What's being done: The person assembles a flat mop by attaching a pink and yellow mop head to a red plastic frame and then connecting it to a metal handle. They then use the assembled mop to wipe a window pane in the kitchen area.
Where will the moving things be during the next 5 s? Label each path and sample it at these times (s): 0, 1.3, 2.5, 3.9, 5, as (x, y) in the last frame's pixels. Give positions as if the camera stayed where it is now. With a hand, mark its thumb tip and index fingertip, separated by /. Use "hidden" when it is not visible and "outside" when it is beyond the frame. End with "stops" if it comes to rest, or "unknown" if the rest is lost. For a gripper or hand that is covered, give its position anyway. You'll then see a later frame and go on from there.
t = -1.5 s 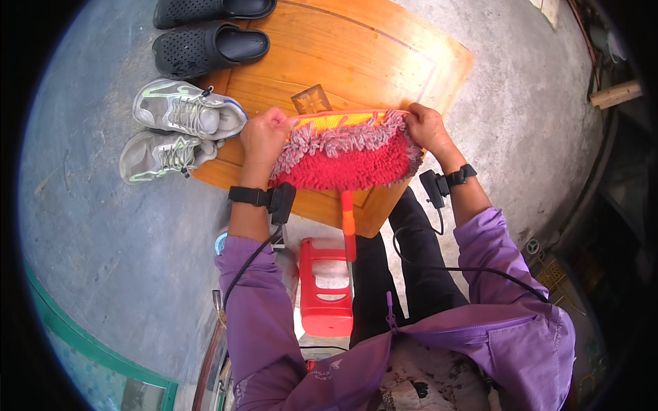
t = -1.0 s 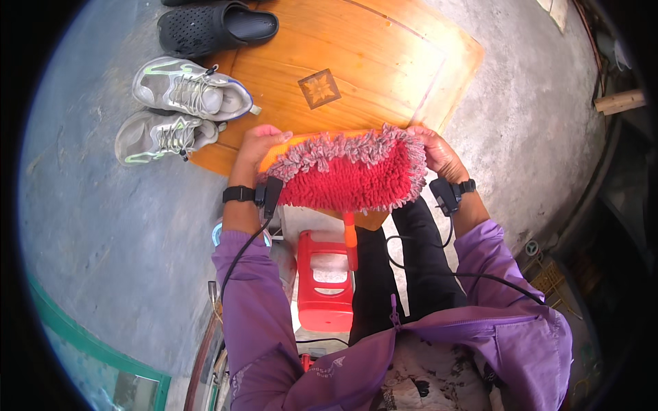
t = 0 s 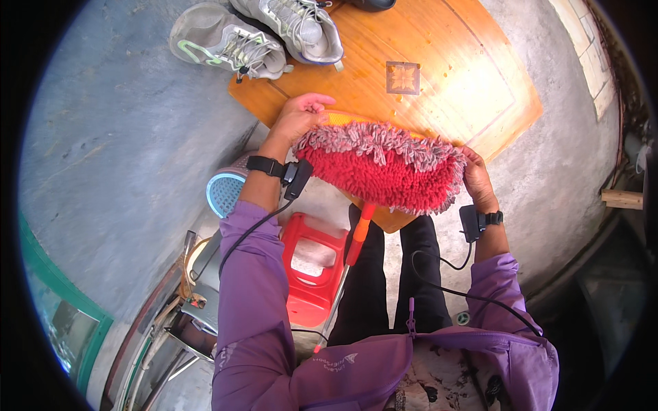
pink and yellow shaggy mop pad: (378, 166) (369, 173) (352, 168) (177, 234) (177, 234)
red flat mop frame with metal handle: (363, 224) (351, 226) (361, 228) (413, 13) (482, 143)
left hand: (328, 117)/(332, 103) (335, 116)/(341, 112) (353, 219)/(344, 205) (410, 124)/(365, 79) (286, 128)/(296, 127)
right hand: (456, 150)/(450, 149) (353, 130)/(352, 130) (343, 121)/(350, 119) (423, 203)/(433, 63) (493, 79)/(469, 82)

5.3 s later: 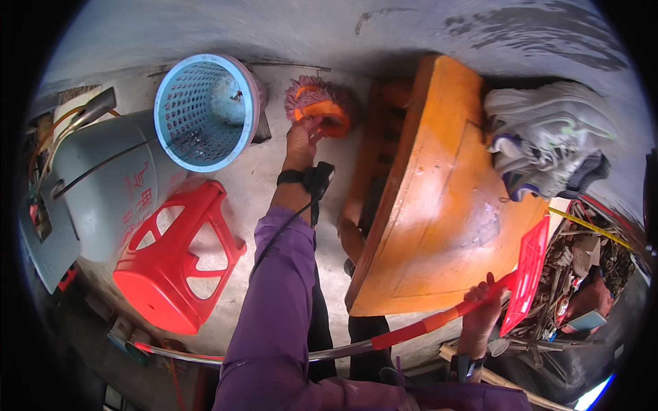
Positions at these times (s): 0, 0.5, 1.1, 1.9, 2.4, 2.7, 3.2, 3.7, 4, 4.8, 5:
pink and yellow shaggy mop pad: (321, 107) (343, 119) hidden hidden hidden hidden hidden hidden hidden hidden hidden
red flat mop frame with metal handle: (463, 308) (440, 316) (505, 323) hidden hidden hidden hidden hidden hidden hidden hidden
left hand: (307, 114)/(313, 115) (320, 109)/(322, 108) (235, 269)/(247, 241) unknown
right hand: (508, 287)/(491, 274) (484, 296)/(468, 283) (517, 323)/(505, 315) unknown

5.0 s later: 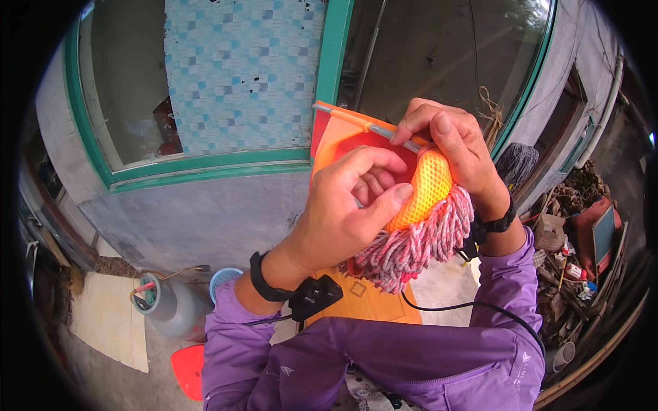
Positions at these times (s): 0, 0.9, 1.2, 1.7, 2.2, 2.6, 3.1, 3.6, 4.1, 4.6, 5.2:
pink and yellow shaggy mop pad: (419, 221) (391, 209) (395, 224) (369, 210) (327, 218) (290, 252) (360, 206) (341, 202) (326, 186) (316, 193) (335, 177)
red flat mop frame with metal handle: (339, 144) (325, 177) (327, 167) (327, 160) (326, 161) (325, 162) (381, 300) (359, 288) (332, 278) (328, 282) (341, 270)
left hand: (401, 195)/(396, 178) (366, 249)/(364, 230) (321, 185)/(321, 185) (376, 179)/(336, 87) (290, 165)/(321, 88) (192, 202)/(236, 165) (184, 231)/(229, 163) (155, 206)/(181, 153) (277, 144)/(282, 97) (251, 130)/(238, 117) (278, 137)/(272, 116)
right hand: (433, 115)/(403, 143) (402, 109)/(388, 137) (404, 101)/(387, 139) (339, 104)/(334, 119) (346, 130)/(328, 111) (351, 238)/(340, 239) (415, 125)/(420, 119) (386, 133)/(396, 140) (360, 122)/(364, 147) (397, 165)/(381, 124) (419, 139)/(416, 128)

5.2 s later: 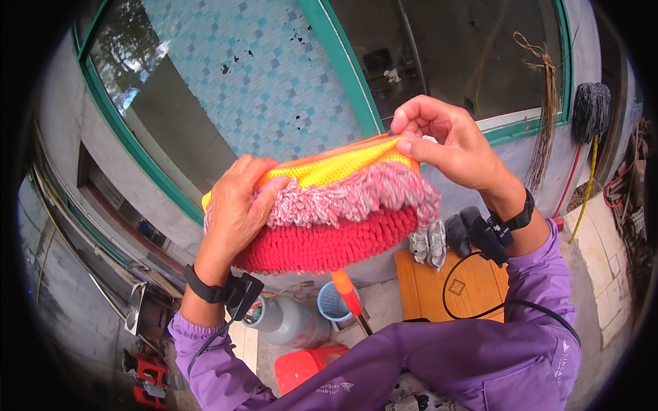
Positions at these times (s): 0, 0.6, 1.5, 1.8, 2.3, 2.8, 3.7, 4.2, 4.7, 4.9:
pink and yellow shaggy mop pad: (329, 208) (340, 209) (350, 221) (343, 216) (343, 219) (335, 226) (319, 208) (325, 200) (318, 218) (313, 229)
red flat mop frame with metal handle: (344, 286) (356, 290) (369, 296) (366, 291) (367, 294) (369, 302) (340, 275) (342, 275) (329, 295) (322, 305)
left hand: (282, 186)/(274, 171) (275, 189)/(272, 173) (275, 157)/(271, 169) (269, 158)/(265, 168) (267, 157)/(265, 165) (263, 158)/(260, 165) (276, 156)/(271, 164) (271, 153)/(267, 161) (262, 158)/(259, 170) (260, 168)/(262, 175)
right hand: (401, 144)/(399, 132) (400, 131)/(393, 141) (442, 191)/(428, 185) (438, 185)/(424, 187) (428, 237)/(430, 219) (418, 255)/(410, 230) (397, 244)/(380, 221) (390, 222)/(389, 215) (412, 159)/(381, 151) (342, 168)/(340, 158)

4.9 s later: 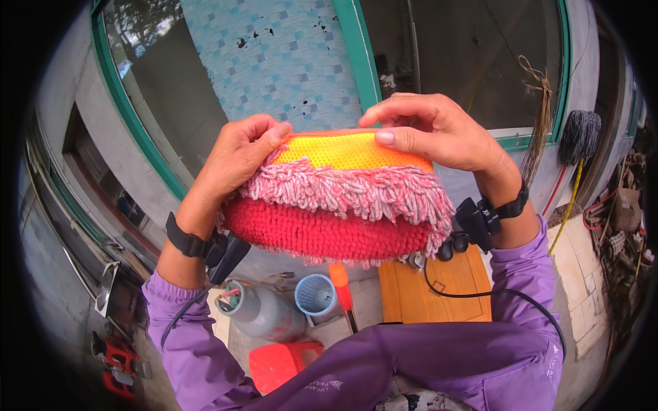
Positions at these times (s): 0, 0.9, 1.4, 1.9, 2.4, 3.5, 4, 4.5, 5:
pink and yellow shaggy mop pad: (337, 197) (317, 198) (340, 178) (448, 219) (474, 257) (484, 265) (437, 246) (384, 212) (372, 199)
red flat mop frame with metal handle: (339, 277) (317, 278) (338, 257) (378, 183) (394, 189) (431, 208) (422, 219) (399, 209) (412, 184)
left hand: (287, 132)/(284, 141) (256, 122)/(254, 133) (264, 196)/(283, 178) (383, 283)/(387, 217) (404, 273)/(385, 237) (379, 165)/(378, 156) (351, 130)/(355, 131) (318, 122)/(326, 124) (349, 127)/(346, 125)
right hand: (384, 137)/(375, 131) (375, 121)/(372, 128) (386, 112)/(385, 118) (408, 107)/(390, 129) (428, 116)/(397, 118) (426, 111)/(390, 125) (429, 113)/(373, 111) (452, 99)/(420, 113) (379, 131)/(385, 124)

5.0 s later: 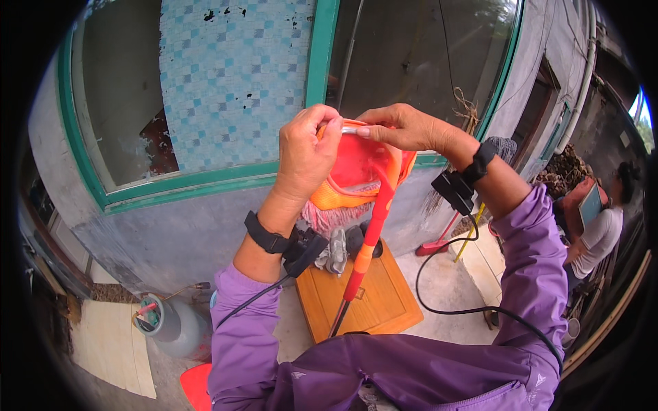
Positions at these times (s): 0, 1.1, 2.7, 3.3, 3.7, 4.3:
pink and yellow shaggy mop pad: (344, 197) (284, 181) (290, 172) (296, 166) (296, 168) (269, 168)
red flat mop frame with metal handle: (387, 185) (358, 193) (317, 200) (313, 198) (294, 199) (272, 199)
left hand: (340, 123)/(336, 121) (376, 231)/(368, 238) (339, 244)/(326, 249) (332, 244)/(320, 252) (318, 247)/(306, 254) (301, 236)/(290, 244)
right hand: (363, 133)/(358, 128) (323, 114)/(317, 106) (369, 122)/(361, 110) (374, 149)/(364, 134) (392, 137)/(386, 121) (391, 143)/(388, 125)

